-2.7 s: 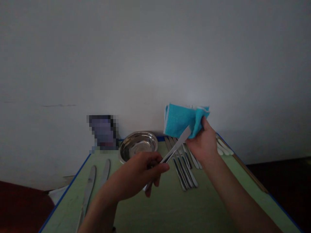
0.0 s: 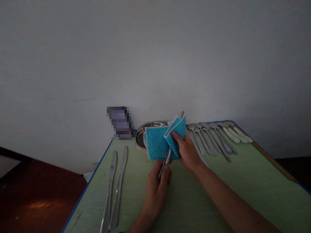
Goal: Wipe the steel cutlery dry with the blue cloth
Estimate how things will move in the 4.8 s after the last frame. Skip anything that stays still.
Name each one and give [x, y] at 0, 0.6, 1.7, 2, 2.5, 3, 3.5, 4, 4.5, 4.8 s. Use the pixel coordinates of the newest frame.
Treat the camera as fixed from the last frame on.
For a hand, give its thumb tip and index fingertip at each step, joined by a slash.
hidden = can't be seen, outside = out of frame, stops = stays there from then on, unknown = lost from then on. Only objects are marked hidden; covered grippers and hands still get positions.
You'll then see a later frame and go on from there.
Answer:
blue cloth with white edging: [166, 139] [159, 145] [168, 145] [165, 145] [163, 146] [177, 135] [205, 125] [186, 134] [194, 127] [173, 143]
steel table knife: [170, 151] [168, 150] [176, 145] [177, 147] [175, 143] [178, 154] [186, 159] [180, 157] [183, 155] [175, 158]
left hand: [168, 165]/[171, 162] [167, 168]/[168, 185] [170, 168]/[172, 180] [166, 164]/[168, 180] [165, 161]/[166, 181] [172, 168]/[171, 187] [174, 177]/[177, 194] [177, 174]/[173, 187] [176, 174]/[178, 163] [174, 171]/[174, 162]
right hand: [174, 133]/[171, 134] [168, 135]/[165, 141] [178, 134]/[173, 139] [173, 139]/[169, 142] [169, 142]/[166, 145] [185, 127]/[182, 130] [203, 115]/[206, 126] [190, 124]/[189, 133] [201, 119]/[196, 119] [181, 133]/[177, 134]

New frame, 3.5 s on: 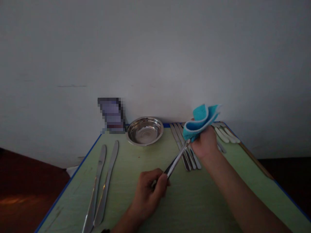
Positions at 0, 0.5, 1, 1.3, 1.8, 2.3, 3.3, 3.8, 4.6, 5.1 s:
blue cloth with white edging: [200, 122] [181, 130] [189, 124] [167, 139] [198, 124] [194, 125] [189, 129] [187, 131] [197, 127] [187, 134]
steel table knife: [180, 155] [173, 153] [176, 152] [168, 154] [182, 151] [179, 152] [180, 153] [175, 152] [178, 151] [174, 154]
left hand: [167, 173]/[168, 190] [169, 170]/[164, 183] [168, 170]/[170, 160] [166, 167]/[167, 158] [172, 175]/[174, 160] [170, 171]/[173, 178] [169, 167]/[166, 186] [168, 165]/[164, 184] [167, 165]/[161, 184] [167, 164]/[161, 184]
right hand: [199, 112]/[201, 124] [186, 120]/[184, 129] [197, 117]/[192, 117] [176, 129]/[171, 131] [202, 115]/[200, 122] [200, 115]/[195, 121] unknown

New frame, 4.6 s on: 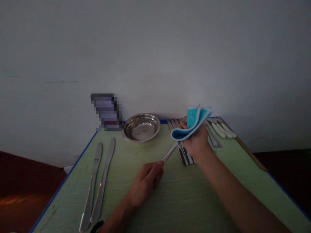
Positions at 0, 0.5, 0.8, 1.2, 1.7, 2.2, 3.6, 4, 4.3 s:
blue cloth with white edging: [193, 122] [183, 129] [172, 135] [194, 122] [183, 133] [186, 125] [192, 133] stops
steel table knife: [174, 146] [170, 150] [165, 155] [176, 147] [168, 154] [174, 149] [173, 155] stops
left hand: [163, 160]/[157, 180] [163, 160]/[158, 179] [164, 158]/[158, 176] [165, 161]/[159, 180] [164, 159]/[157, 179] [165, 161]/[158, 180] [118, 128]/[108, 121] [117, 123]/[106, 117] [119, 126]/[112, 120]
right hand: [197, 112]/[195, 122] [189, 119]/[184, 129] [180, 122]/[175, 134] [202, 108]/[197, 120] [186, 123]/[184, 132] [196, 114]/[191, 121] [190, 118]/[188, 126] stops

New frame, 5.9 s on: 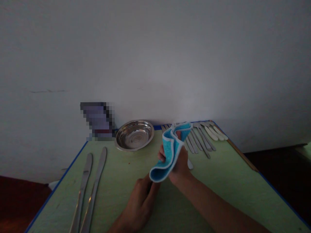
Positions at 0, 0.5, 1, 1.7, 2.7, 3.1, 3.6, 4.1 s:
blue cloth with white edging: hidden hidden [167, 145] hidden [215, 174] [192, 185] [211, 172] [205, 173]
steel table knife: hidden [167, 163] [160, 168] hidden [163, 155] [153, 161] [161, 154] [165, 157]
left hand: [160, 178]/[159, 192] [162, 178]/[165, 181] [161, 178]/[166, 179] [139, 164]/[146, 171] [138, 163]/[137, 175] [154, 166]/[151, 185] [126, 161]/[130, 170] [138, 164]/[136, 177]

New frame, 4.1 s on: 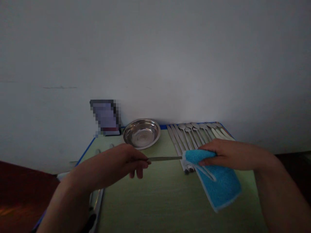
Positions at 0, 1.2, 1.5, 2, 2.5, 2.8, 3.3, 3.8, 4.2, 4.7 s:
blue cloth with white edging: [215, 177] [215, 181] [216, 181] [215, 181] [213, 181] [203, 183] [188, 143] [190, 135] [191, 129] [223, 128]
steel table knife: [174, 158] [183, 155] [183, 154] [182, 154] [180, 157] [184, 159] [192, 163] [193, 152] [184, 150] [190, 147]
left hand: [147, 163]/[145, 176] [167, 160]/[167, 160] [163, 156]/[162, 159] [162, 157]/[163, 160] [166, 162]/[167, 166] [168, 162]/[170, 165] [170, 159]/[168, 165] [196, 182]/[187, 197] [185, 166]/[179, 177] [182, 157]/[169, 176]
right hand: [200, 164]/[201, 164] [195, 165]/[201, 168] [196, 164]/[204, 168] [194, 164]/[204, 167] [190, 162]/[203, 169] [181, 164]/[194, 171] [187, 124]/[187, 135] unknown

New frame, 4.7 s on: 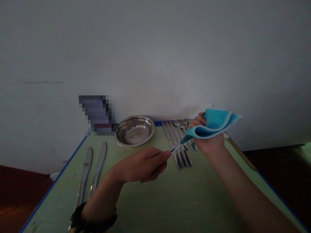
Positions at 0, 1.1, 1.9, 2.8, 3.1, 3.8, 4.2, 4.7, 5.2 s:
blue cloth with white edging: [215, 124] [197, 131] [213, 128] [211, 130] [202, 135] [215, 128] [206, 134] [218, 126] [214, 130]
steel table knife: [182, 142] [174, 148] [182, 150] [183, 152] [177, 152] [184, 147] [181, 152] [186, 147] [184, 150]
left hand: [173, 152]/[161, 172] [174, 149]/[170, 165] [179, 160]/[169, 185] [182, 163]/[175, 188] [183, 153]/[176, 175] [178, 169]/[174, 183] [180, 166]/[170, 189] [173, 175]/[160, 198] [176, 172]/[170, 183]
right hand: [205, 111]/[207, 116] [188, 125]/[193, 128] [203, 115]/[203, 118] [200, 116]/[200, 122] [192, 121]/[195, 129] [204, 114]/[206, 119] [195, 118]/[198, 127] [208, 113]/[207, 118] [203, 110]/[202, 118]

